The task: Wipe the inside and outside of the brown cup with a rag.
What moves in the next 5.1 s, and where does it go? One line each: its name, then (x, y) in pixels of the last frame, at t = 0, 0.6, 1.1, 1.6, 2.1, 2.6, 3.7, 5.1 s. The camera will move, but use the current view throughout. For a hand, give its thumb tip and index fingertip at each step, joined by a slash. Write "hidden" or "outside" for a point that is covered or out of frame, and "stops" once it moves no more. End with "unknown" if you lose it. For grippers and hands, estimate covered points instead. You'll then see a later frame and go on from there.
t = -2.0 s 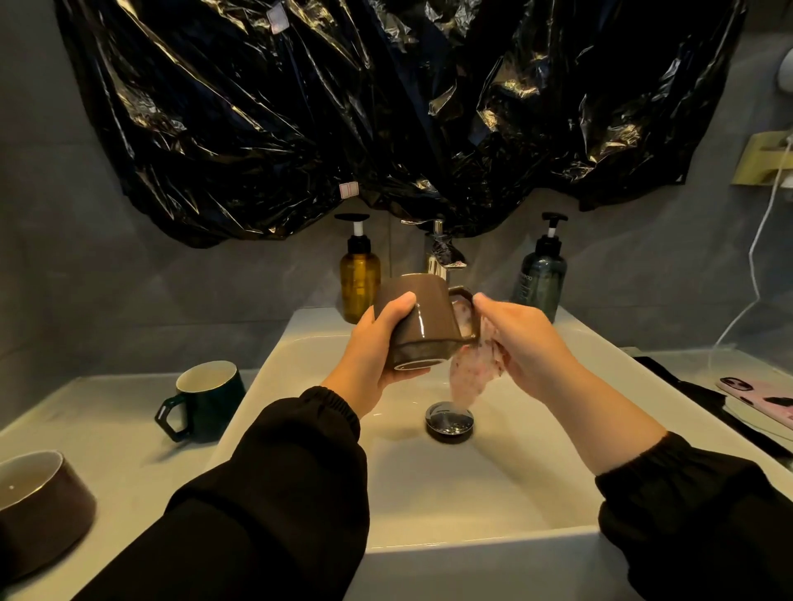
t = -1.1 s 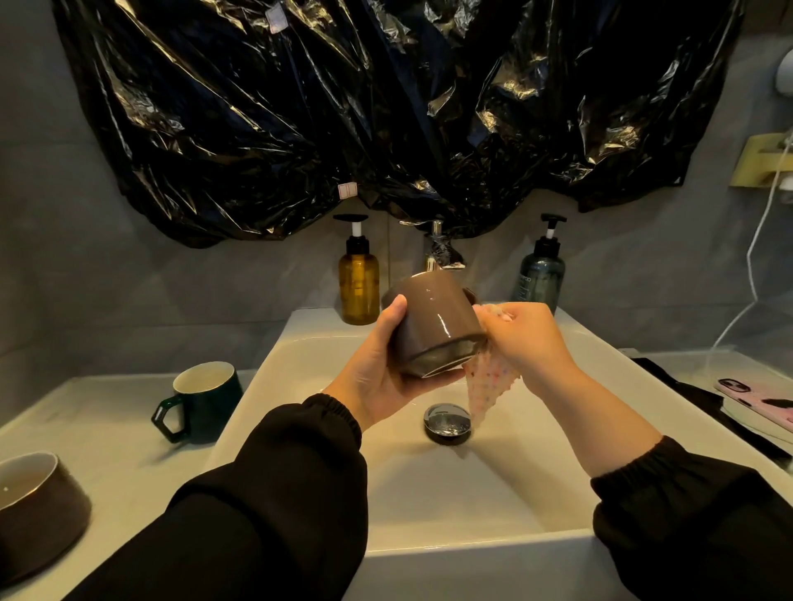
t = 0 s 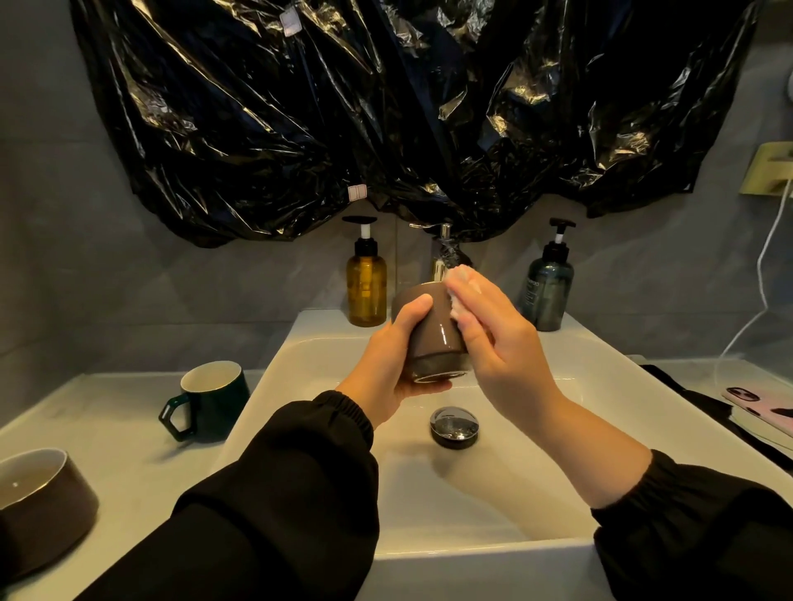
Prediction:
brown ceramic mug: (432, 332) (424, 333) (411, 328) (444, 348) (450, 357) (451, 357) (448, 358) (428, 333)
pink patterned rag: (456, 297) (447, 299) (425, 315) (479, 307) (506, 364) (504, 392) (480, 333) (456, 313)
left hand: (432, 299)/(441, 316) (428, 294)/(438, 311) (406, 292)/(428, 316) (444, 316)/(446, 333) (436, 312)/(446, 348) (422, 302)/(458, 333) (457, 352)/(442, 347) (430, 316)/(425, 333)
right hand: (460, 311)/(445, 279) (444, 313)/(444, 260) (440, 335)/(420, 294) (461, 302)/(446, 286) (478, 350)/(465, 331) (492, 351)/(476, 334) (474, 323)/(457, 305) (459, 315)/(448, 308)

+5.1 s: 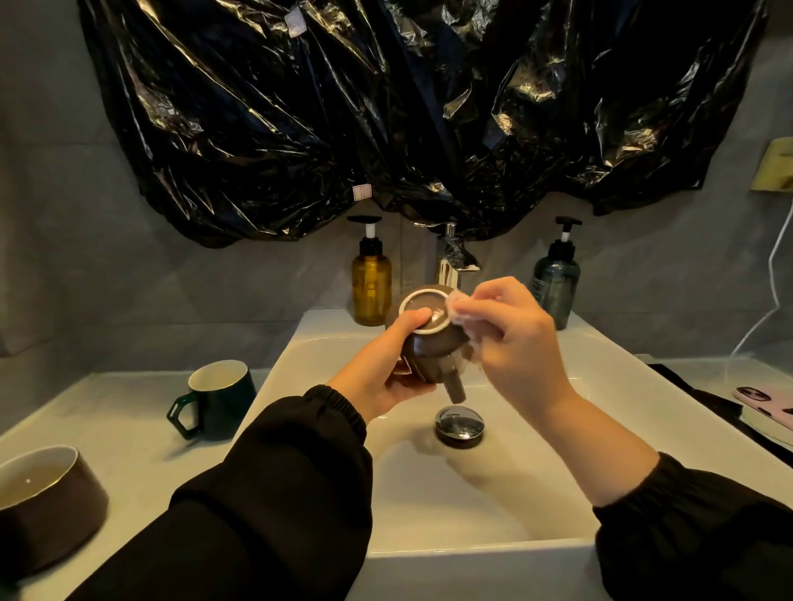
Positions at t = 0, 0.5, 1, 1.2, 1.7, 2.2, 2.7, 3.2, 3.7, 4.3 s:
brown ceramic mug: (432, 332) (459, 357) (474, 349) (473, 346) (478, 333) (452, 344) (442, 326) (463, 331) (452, 337) (445, 333)
pink patterned rag: (461, 312) (500, 386) (512, 376) (511, 375) (515, 304) (462, 322) (460, 332) (490, 308) (478, 327) (503, 325)
left hand: (435, 315)/(430, 332) (464, 342)/(448, 346) (440, 315)/(440, 344) (453, 332)/(459, 364) (447, 335)/(445, 366) (440, 333)/(439, 362) (429, 320)/(432, 351) (442, 327)/(445, 356) (441, 331)/(444, 357) (416, 317)/(417, 344)
right hand: (464, 314)/(453, 307) (466, 335)/(454, 333) (483, 324)/(478, 342) (484, 320)/(483, 334) (510, 288)/(501, 299) (471, 321)/(456, 320) (464, 336)/(445, 327) (487, 309)/(474, 300) (469, 331)/(454, 327) (509, 322)/(490, 324)

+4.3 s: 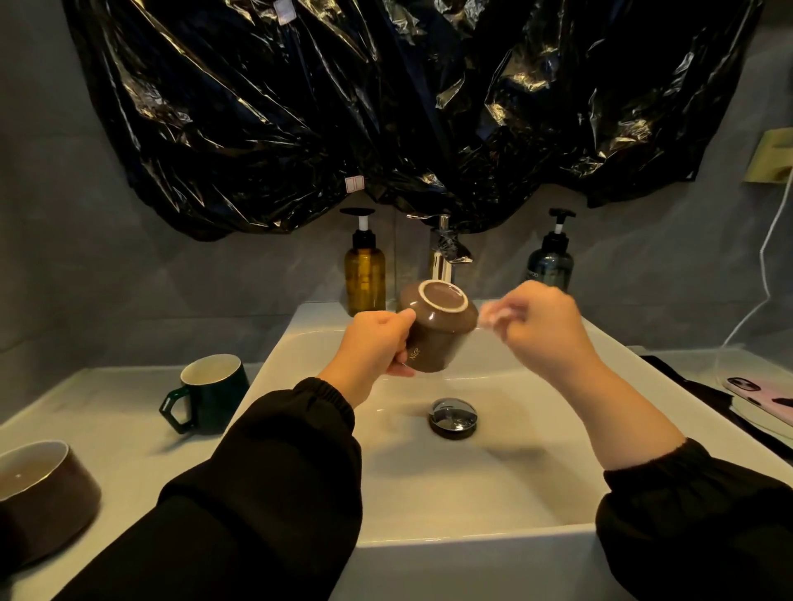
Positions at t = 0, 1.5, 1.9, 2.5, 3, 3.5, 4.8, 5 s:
brown ceramic mug: (437, 325) (451, 336) (473, 372) (446, 355) (446, 342) (444, 334) (440, 357) (448, 371)
pink patterned rag: (496, 317) (502, 347) (532, 399) (473, 358) (467, 363) (463, 347) (447, 349) (464, 370)
left hand: (408, 309)/(409, 336) (402, 329)/(425, 352) (450, 374)/(445, 396) (437, 349)/(436, 372) (435, 341)/(435, 363) (437, 338)/(430, 360) (421, 336)/(422, 361) (438, 358)/(435, 380)
right hand: (501, 313)/(483, 316) (495, 320)/(487, 329) (508, 353)/(508, 364) (458, 346)/(462, 351) (456, 351)/(442, 351) (465, 333)/(449, 325) (471, 366)/(446, 359) (464, 378)/(458, 380)

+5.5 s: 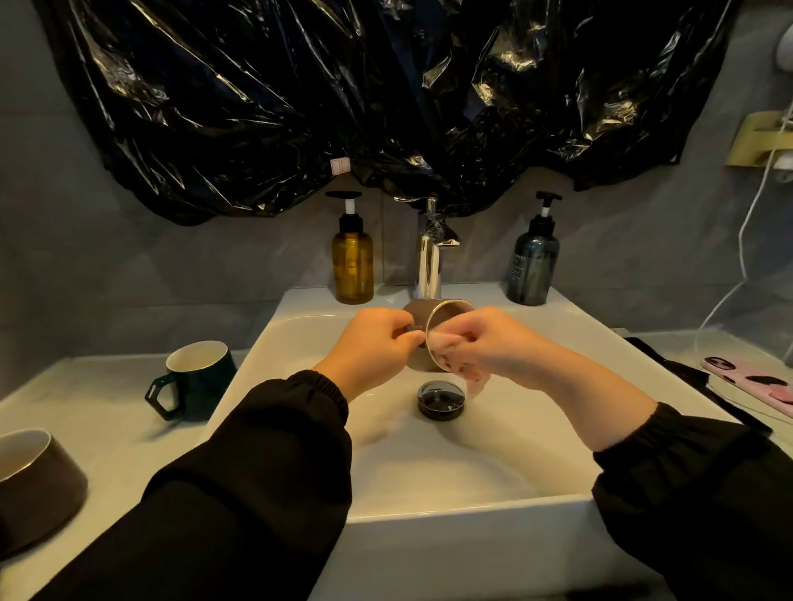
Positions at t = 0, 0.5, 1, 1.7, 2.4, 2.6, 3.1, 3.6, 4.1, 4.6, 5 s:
brown ceramic mug: (436, 333) (438, 337) (419, 314) (415, 327) (440, 330) (419, 329) (394, 323) (414, 291) (212, 307) (150, 444) (185, 435)
pink patterned rag: (458, 359) (467, 375) (448, 321) (454, 306) (443, 360) (459, 310) (410, 303) (428, 367) (334, 359) (279, 383) (271, 376)
left hand: (420, 328)/(408, 349) (433, 331)/(427, 352) (412, 319)/(406, 343) (397, 314)/(401, 339) (421, 330)/(416, 348) (396, 309)/(396, 333) (372, 306)/(363, 320) (366, 293)/(366, 314) (158, 305)/(156, 337) (116, 442)/(130, 464) (156, 440)/(169, 456)
right hand: (442, 353)/(431, 363) (437, 349)/(438, 347) (449, 312)/(440, 306) (460, 310)/(448, 293) (445, 360)/(428, 365) (488, 303)/(455, 297) (425, 330)/(397, 326) (442, 323)/(405, 324) (334, 319)/(319, 332) (250, 353)/(259, 352) (253, 359)/(255, 358)

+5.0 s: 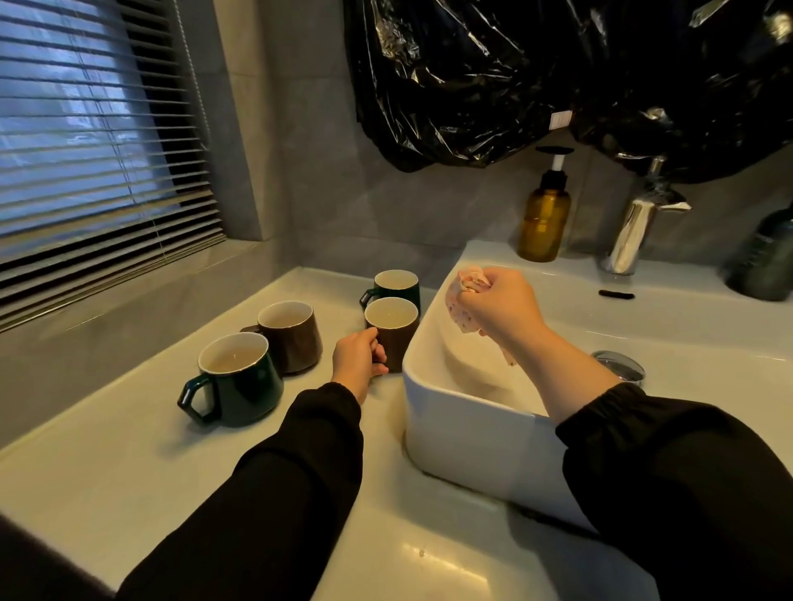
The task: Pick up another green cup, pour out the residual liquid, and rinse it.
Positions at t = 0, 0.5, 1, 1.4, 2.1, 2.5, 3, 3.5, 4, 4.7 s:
pink patterned rag: (468, 301) (462, 292) (330, 343) (342, 395) (337, 384) (334, 378) stops
dark green ceramic mug: (238, 379) (238, 379) (230, 383) (225, 385) (575, 290) (644, 306) (642, 278) (658, 269) (652, 278) (606, 254)
left hand: (370, 331)/(380, 344) (360, 325)/(355, 307) (197, 369)/(201, 400) (203, 373)/(205, 398) (530, 284)/(540, 303) (604, 321)/(599, 325) (600, 320)/(605, 302) (599, 307)/(598, 296) (607, 263)/(610, 282) (567, 235)/(580, 248)
right hand: (458, 284)/(460, 284) (448, 281)/(451, 282) (296, 327)/(301, 348) (310, 389)/(319, 362) (628, 250)/(596, 302) (656, 271)/(635, 301) (640, 289)/(660, 257) (664, 282)/(677, 241) (700, 255)/(667, 313) (636, 152)/(641, 164)

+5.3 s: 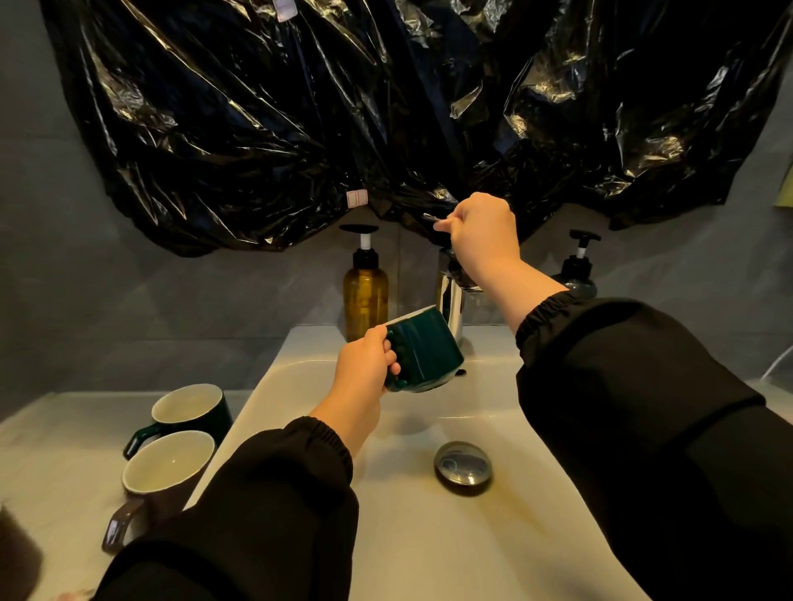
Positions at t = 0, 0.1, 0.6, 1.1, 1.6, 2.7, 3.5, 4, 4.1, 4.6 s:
dark green ceramic mug: (423, 351) (421, 350) (425, 356) (452, 370) (470, 364) (492, 376) (482, 370) (482, 379) (476, 382) (470, 368)
left hand: (383, 328)/(395, 344) (381, 328)/(395, 344) (385, 333)/(397, 347) (411, 352)/(416, 363) (432, 368)/(446, 368) (467, 367)/(473, 371) (445, 356)/(464, 368) (448, 349)/(465, 378) (451, 349)/(461, 374) (417, 347)/(435, 360)
right hand: (447, 218)/(445, 226) (449, 217)/(446, 226) (447, 212)/(448, 223) (507, 254)/(495, 268) (465, 349)/(474, 360) (491, 340)/(492, 360) (473, 368)/(475, 351) (469, 372)/(488, 353) (461, 377)/(485, 346) (450, 371)/(492, 310)

